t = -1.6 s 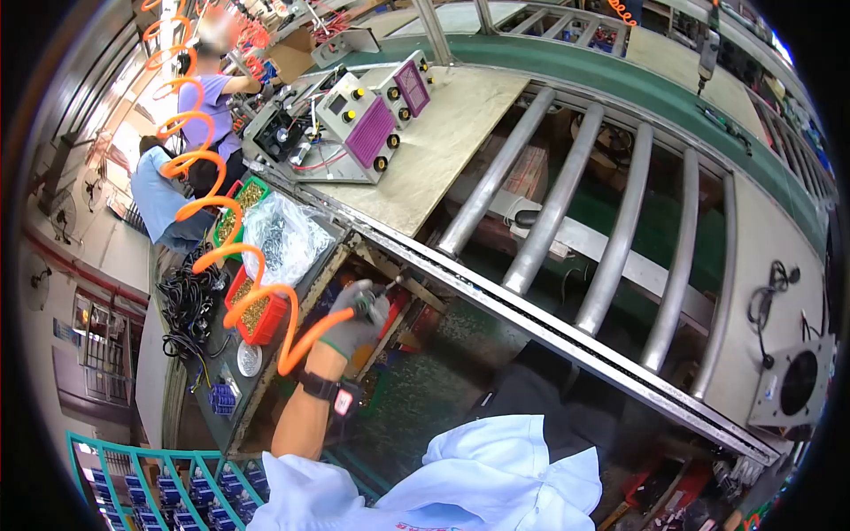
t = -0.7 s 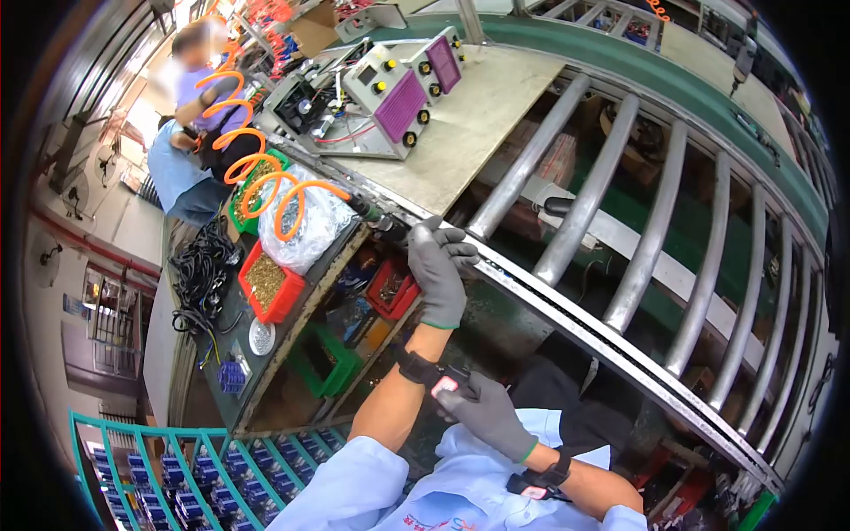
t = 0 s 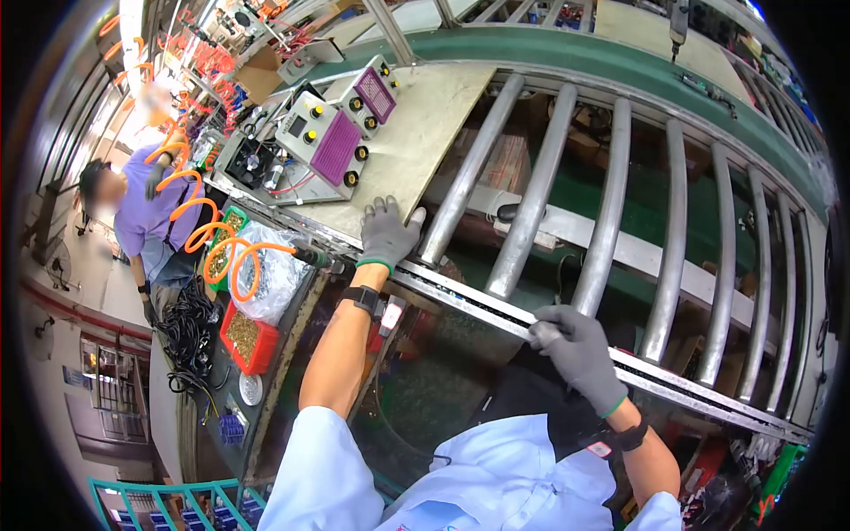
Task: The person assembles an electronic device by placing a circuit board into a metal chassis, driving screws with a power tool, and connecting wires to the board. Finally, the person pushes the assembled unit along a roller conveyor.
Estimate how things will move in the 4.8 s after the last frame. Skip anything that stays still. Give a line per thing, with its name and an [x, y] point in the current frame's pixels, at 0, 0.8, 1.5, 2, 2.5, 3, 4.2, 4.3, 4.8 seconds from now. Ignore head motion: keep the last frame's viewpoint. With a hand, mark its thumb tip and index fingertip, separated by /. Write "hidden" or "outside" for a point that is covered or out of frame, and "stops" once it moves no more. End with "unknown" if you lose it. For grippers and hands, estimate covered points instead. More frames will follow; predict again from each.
beige pallet board: [392, 146] [480, 172] [637, 229] [610, 196] stops
metal chassis with fan and purple panel: [290, 162] [384, 180] [611, 272] [646, 266] [645, 204] [655, 264] [639, 270] [634, 265] [655, 260]
metal chassis with fan and purple panel: [339, 100] [435, 99] [611, 159] [626, 156] [623, 106] stops
left hand: [420, 212]/[386, 196] [570, 289]/[524, 244] [643, 416]/[658, 394] [530, 304]/[518, 293] [555, 204]/[542, 197] [546, 282]/[532, 280] [529, 292]/[529, 280] [517, 300]/[525, 278] [364, 360]/[344, 344]
right hand: [541, 329]/[537, 320] outside outside [718, 332]/[724, 347] [723, 247]/[726, 262] [626, 335]/[641, 327] [598, 196]/[597, 198] [593, 184]/[591, 186] [624, 244]/[625, 211]

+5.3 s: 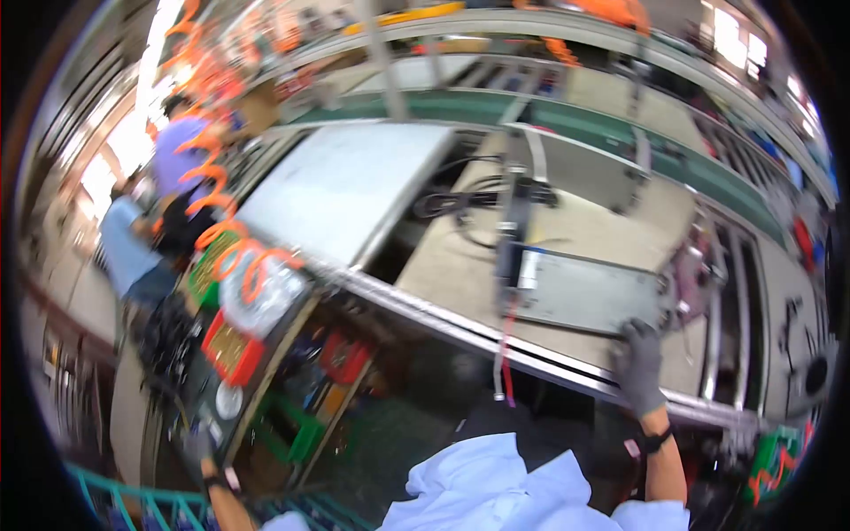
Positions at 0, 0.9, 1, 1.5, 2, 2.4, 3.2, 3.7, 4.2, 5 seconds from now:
left hand: [201, 421]/[182, 427] [594, 308]/[616, 274] [595, 306]/[616, 273] [593, 302]/[614, 269] [607, 285]/[611, 270] [607, 286]/[611, 272] [549, 335]/[545, 328] [547, 336]/[544, 332] [552, 335]/[547, 332] [546, 348]/[550, 336]
right hand: [618, 351]/[627, 327] [618, 361]/[623, 351] [618, 361]/[624, 350] [622, 359]/[625, 343] [624, 328]/[620, 300] [622, 329]/[621, 304] [565, 282]/[578, 256] [570, 282]/[578, 262] [571, 284]/[579, 266] [631, 67]/[649, 77]

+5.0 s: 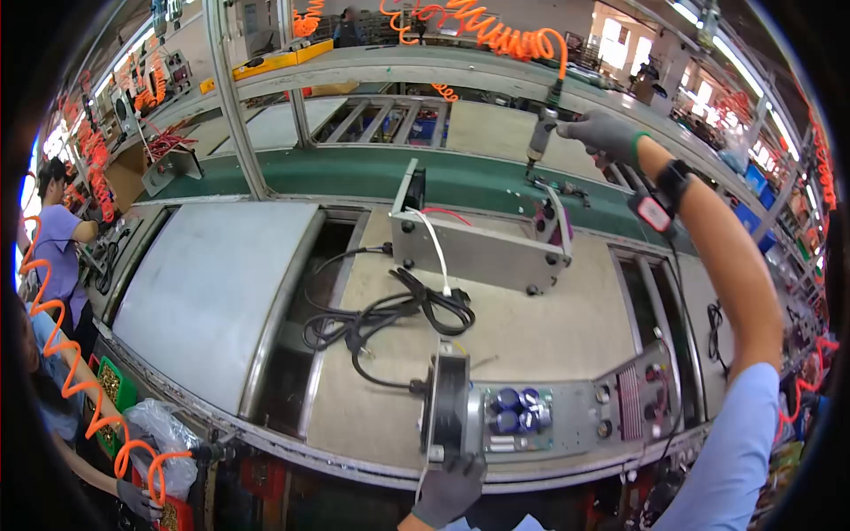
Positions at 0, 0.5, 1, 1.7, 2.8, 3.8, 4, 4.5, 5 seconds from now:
silver and green pneumatic screwdriver with orange hose: [542, 134] [543, 134] [571, 211] [601, 442] [621, 460] [601, 463] [600, 466] [594, 464] [575, 453]
small round dish of screws: outside outside outside outside [521, 495] [518, 490] stops
left hand: [479, 472]/[480, 463] [470, 460]/[474, 445] unknown
right hand: [558, 133]/[575, 139] [533, 118]/[542, 123] unknown

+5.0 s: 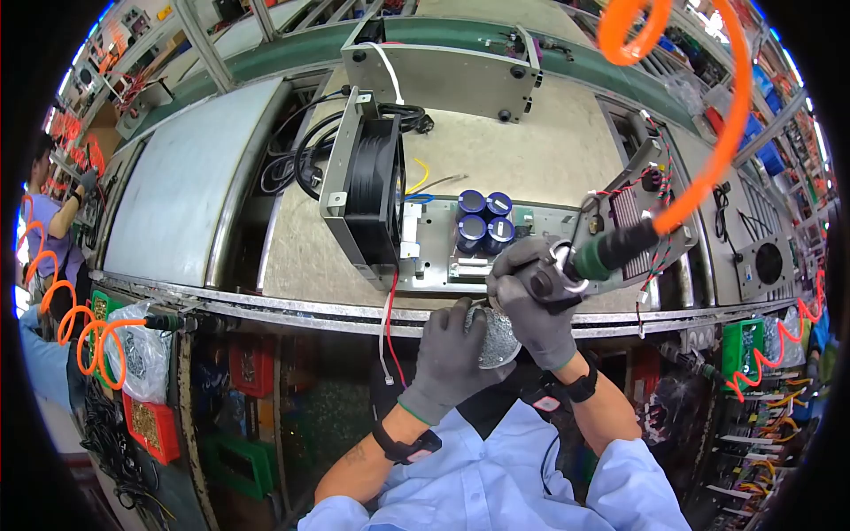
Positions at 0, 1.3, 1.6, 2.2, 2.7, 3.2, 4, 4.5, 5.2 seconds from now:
silver and green pneumatic screwdriver with orange hose: [558, 273] [598, 275] [564, 268] [564, 243] [495, 197] [597, 270] [490, 175] [475, 170] [552, 275]
right hand: [499, 287]/[510, 264] [525, 282]/[537, 251] [502, 273]/[507, 258] [478, 254]/[486, 225] [447, 223]/[449, 202] [519, 276]/[537, 235] [438, 206]/[443, 187] [436, 207]/[440, 187] [495, 285]/[506, 253]

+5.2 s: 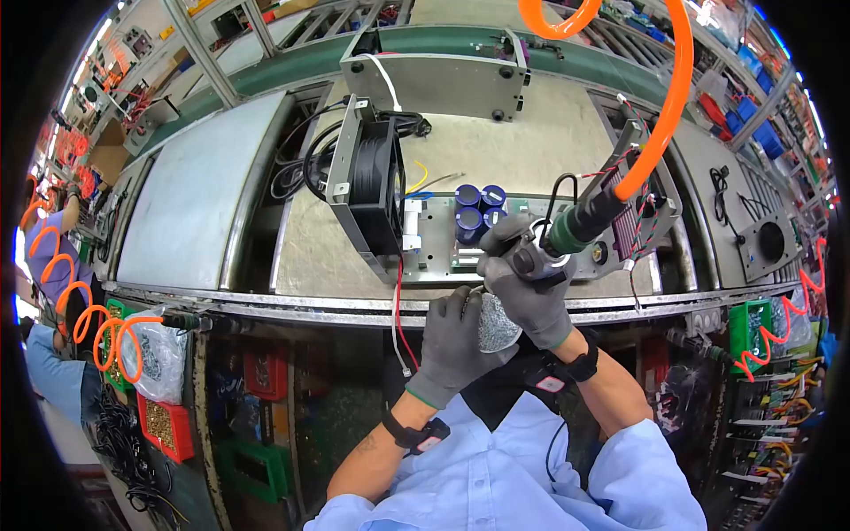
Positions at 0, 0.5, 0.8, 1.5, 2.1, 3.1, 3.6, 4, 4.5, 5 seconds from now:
silver and green pneumatic screwdriver with orange hose: [542, 252] [606, 187] [581, 117] [570, 116] [552, 248] [462, 104] [449, 68] outside outside outside
right hand: [490, 266]/[497, 235] [535, 200]/[544, 177] [542, 126]/[550, 115] [536, 126]/[543, 115] [497, 265]/[505, 231] [428, 121]/[433, 112] [415, 89]/[416, 80] outside outside [434, 7]/[447, 6]

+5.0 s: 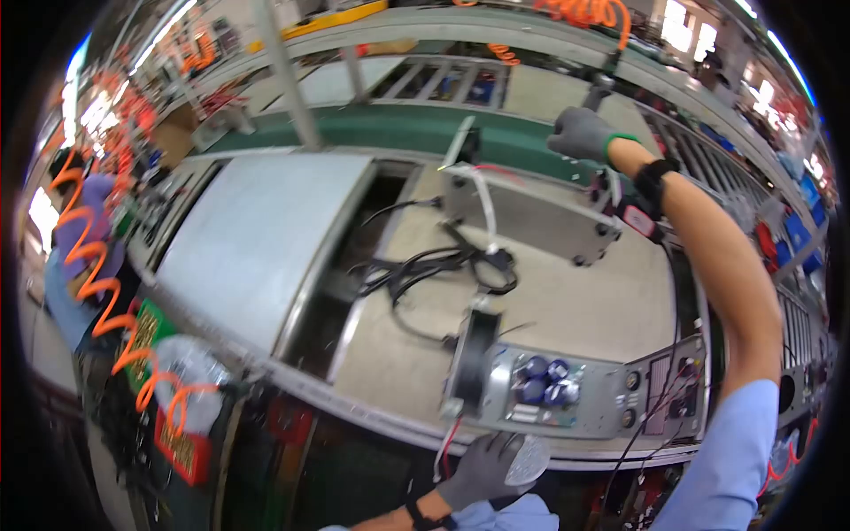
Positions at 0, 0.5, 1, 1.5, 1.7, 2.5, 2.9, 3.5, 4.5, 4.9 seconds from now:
small round dish of screws: [526, 459] [304, 508] [196, 509] [195, 498] stops
left hand: [530, 481]/[519, 437] [327, 513]/[282, 500] [204, 507]/[184, 509] [274, 493]/[248, 482] [430, 488]/[424, 472] [518, 436]/[532, 421] [517, 427]/[529, 414] [511, 420]/[526, 400] [507, 420]/[523, 399] [512, 427]/[519, 401]
right hand: [554, 142]/[565, 139] [510, 339]/[504, 324] [517, 325]/[518, 318] [521, 335]/[522, 325] [519, 330]/[518, 323] [526, 470]/[516, 477] [521, 477]/[516, 478] [549, 421]/[550, 413] [542, 421]/[546, 417] [547, 412]/[552, 399]

